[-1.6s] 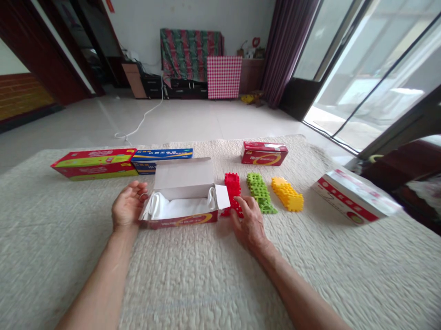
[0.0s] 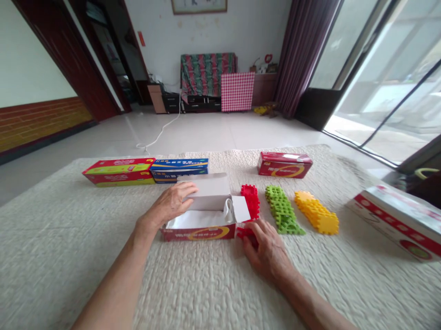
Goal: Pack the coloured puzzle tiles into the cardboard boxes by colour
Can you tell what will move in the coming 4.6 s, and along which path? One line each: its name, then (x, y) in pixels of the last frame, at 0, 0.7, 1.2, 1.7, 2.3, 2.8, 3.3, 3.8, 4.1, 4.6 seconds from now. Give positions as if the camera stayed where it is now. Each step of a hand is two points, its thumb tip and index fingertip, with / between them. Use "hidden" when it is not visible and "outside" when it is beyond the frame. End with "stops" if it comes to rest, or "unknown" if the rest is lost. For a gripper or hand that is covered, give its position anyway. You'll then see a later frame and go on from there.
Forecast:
red square frame tile: hidden hidden hidden hidden hidden hidden hidden (232, 195) (189, 212) (188, 216)
left hand: (191, 201)/(200, 193) (187, 200)/(196, 196) (175, 189)/(179, 182) (180, 191)/(182, 192) (196, 189)/(202, 187) (252, 209)/(252, 211) (252, 208)/(251, 208) (223, 193)/(224, 189) (183, 210)/(185, 210) (179, 212)/(182, 212)
right hand: (248, 238)/(245, 234) (245, 241)/(245, 236) (240, 256)/(232, 228) (242, 261)/(229, 230) (259, 234)/(251, 224) (290, 236)/(280, 228) (289, 231)/(280, 222) (280, 232)/(270, 224) (272, 233)/(263, 228) (271, 233)/(262, 228)

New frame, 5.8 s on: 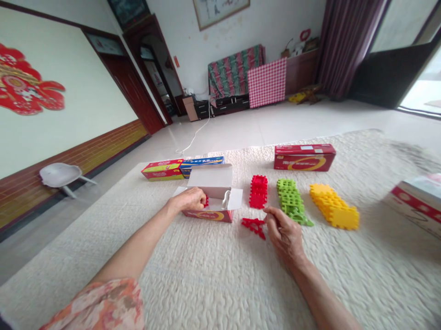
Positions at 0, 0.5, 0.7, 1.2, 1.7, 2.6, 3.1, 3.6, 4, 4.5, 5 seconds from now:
left hand: (200, 206)/(203, 209) (199, 207)/(201, 210) (199, 208)/(200, 211) (199, 207)/(200, 211) (203, 200)/(202, 205) (257, 198)/(262, 199) (259, 201)/(262, 197) unknown
right hand: (269, 217)/(263, 213) (267, 217)/(260, 214) (262, 212)/(255, 210) (262, 210)/(255, 207) (266, 207)/(259, 204) (282, 201)/(276, 193) stops

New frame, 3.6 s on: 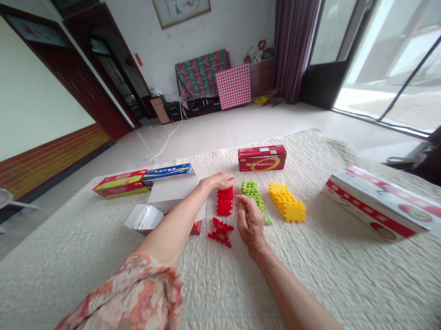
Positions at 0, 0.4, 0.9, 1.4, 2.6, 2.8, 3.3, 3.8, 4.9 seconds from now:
red square puzzle tile: hidden hidden hidden hidden (224, 203) (225, 206) (176, 213) (180, 217) (182, 218)

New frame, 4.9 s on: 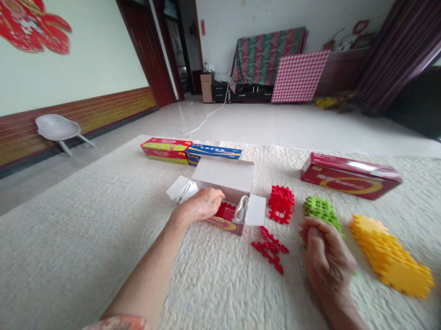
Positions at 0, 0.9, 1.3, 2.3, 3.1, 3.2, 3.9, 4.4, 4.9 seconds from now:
red window-pattern tile: (280, 213) (283, 212) (285, 212) (257, 206) (211, 202) stops
red lattice puzzle tile: hidden hidden hidden (289, 202) (289, 202) (289, 202) (287, 203) (285, 204) (293, 226)
left hand: (218, 198)/(225, 203) (307, 233)/(311, 218) (290, 223)/(278, 199) (260, 217)/(256, 200) (213, 204)/(205, 201) (213, 202)/(204, 201) (300, 211)/(308, 196) (278, 205)/(285, 196) (283, 221)/(294, 214)
right hand: (313, 230)/(305, 222) (344, 234)/(334, 221) (354, 234)/(344, 220) (348, 231)/(336, 220) (343, 229)/(332, 219) (343, 229)/(332, 219) (347, 232)/(338, 220) stops

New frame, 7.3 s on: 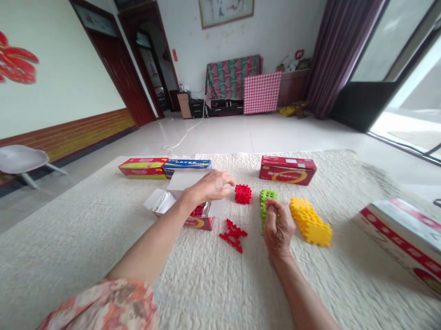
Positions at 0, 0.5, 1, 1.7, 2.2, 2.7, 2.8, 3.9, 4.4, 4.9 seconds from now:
red open-centre puzzle tile: (243, 192) (244, 192) (219, 197) (181, 204) (183, 210) hidden hidden hidden hidden hidden
solid red square tile: hidden hidden (243, 193) (243, 193) (243, 193) (246, 194) (245, 193) (192, 205) (196, 211) (196, 211)
left hand: (226, 189)/(232, 191) (241, 195)/(245, 192) unknown

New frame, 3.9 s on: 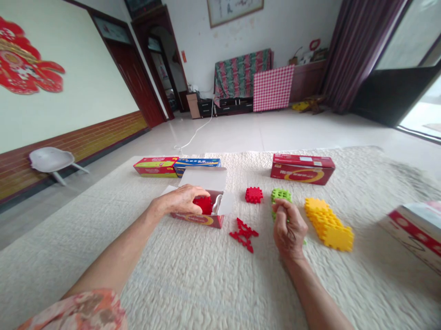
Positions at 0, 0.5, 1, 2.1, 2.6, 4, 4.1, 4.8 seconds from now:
solid red square tile: (254, 193) (254, 193) (256, 194) (191, 202) (192, 207) stops
red tile with round opening: hidden hidden hidden (254, 195) (254, 195) (217, 185) (201, 198) (205, 208)
left hand: (198, 210)/(210, 200) (230, 192)/(237, 188) (253, 201)/(254, 197) (184, 208)/(195, 200) (199, 194)/(204, 194) (215, 192)/(223, 187) (197, 204)/(206, 198) (207, 195)/(211, 196)

